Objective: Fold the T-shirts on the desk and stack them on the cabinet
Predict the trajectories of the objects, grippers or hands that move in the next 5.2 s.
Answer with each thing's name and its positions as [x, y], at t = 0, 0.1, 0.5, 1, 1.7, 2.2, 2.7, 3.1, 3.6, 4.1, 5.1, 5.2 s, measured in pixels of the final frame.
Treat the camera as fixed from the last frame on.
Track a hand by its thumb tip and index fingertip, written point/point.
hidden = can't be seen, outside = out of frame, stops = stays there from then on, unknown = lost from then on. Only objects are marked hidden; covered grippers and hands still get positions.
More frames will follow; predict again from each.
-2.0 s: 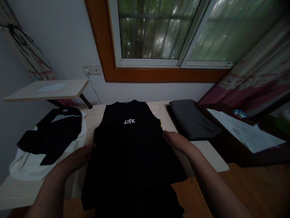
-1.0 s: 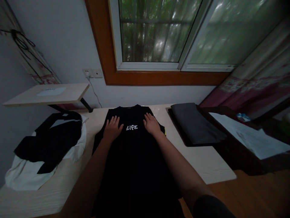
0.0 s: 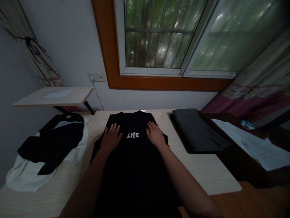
black sleeveless T-shirt with yellow and white print: [134, 165] [134, 165] [134, 165] [134, 166] [132, 162] [130, 160] [123, 163] [121, 162] [118, 163] [117, 165] [114, 165] [114, 164]

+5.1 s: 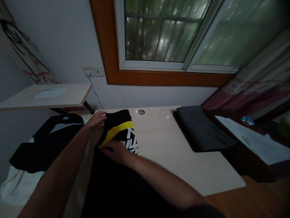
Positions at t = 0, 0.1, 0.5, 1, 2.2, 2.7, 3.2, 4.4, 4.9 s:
black sleeveless T-shirt with yellow and white print: [121, 168] [120, 167] [121, 166] [120, 167] [129, 167] [128, 167] [129, 167] [126, 164] [126, 164]
left hand: [108, 117]/[107, 113] [106, 117]/[105, 114] [106, 138]/[102, 132] [104, 143]/[102, 141] [113, 146]/[113, 145] [114, 147]/[113, 146] [115, 145]/[114, 143] [111, 144]/[117, 137] [111, 145]/[116, 139]
right hand: [104, 150]/[100, 149] [111, 145]/[107, 145] [131, 141]/[127, 137] [134, 139]/[132, 131] [125, 118]/[120, 114] [131, 117]/[130, 115] [134, 111]/[137, 110] [122, 123]/[119, 120] [122, 123]/[121, 116]

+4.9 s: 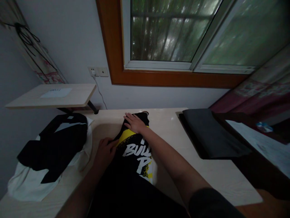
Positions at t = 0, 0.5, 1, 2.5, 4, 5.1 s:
black sleeveless T-shirt with yellow and white print: [128, 167] [128, 168] [128, 168] [128, 168] [129, 169] [140, 157]
left hand: [113, 146]/[118, 140] [113, 146]/[118, 140] [113, 146]/[118, 140] [113, 146]/[118, 140] [113, 144]/[113, 137] [122, 122]/[122, 119]
right hand: [125, 125]/[124, 117] [140, 113]/[140, 110] [143, 114]/[146, 115] [133, 126]/[130, 118] [148, 151]/[145, 142] [151, 124]/[149, 118]

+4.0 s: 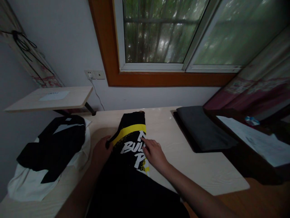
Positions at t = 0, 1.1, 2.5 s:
black sleeveless T-shirt with yellow and white print: [126, 165] [137, 155] [140, 152]
left hand: [111, 143]/[110, 137] [119, 122]/[119, 119] [123, 128]/[126, 123]
right hand: [144, 147]/[141, 139] [146, 122]/[145, 117] [148, 126]/[147, 121]

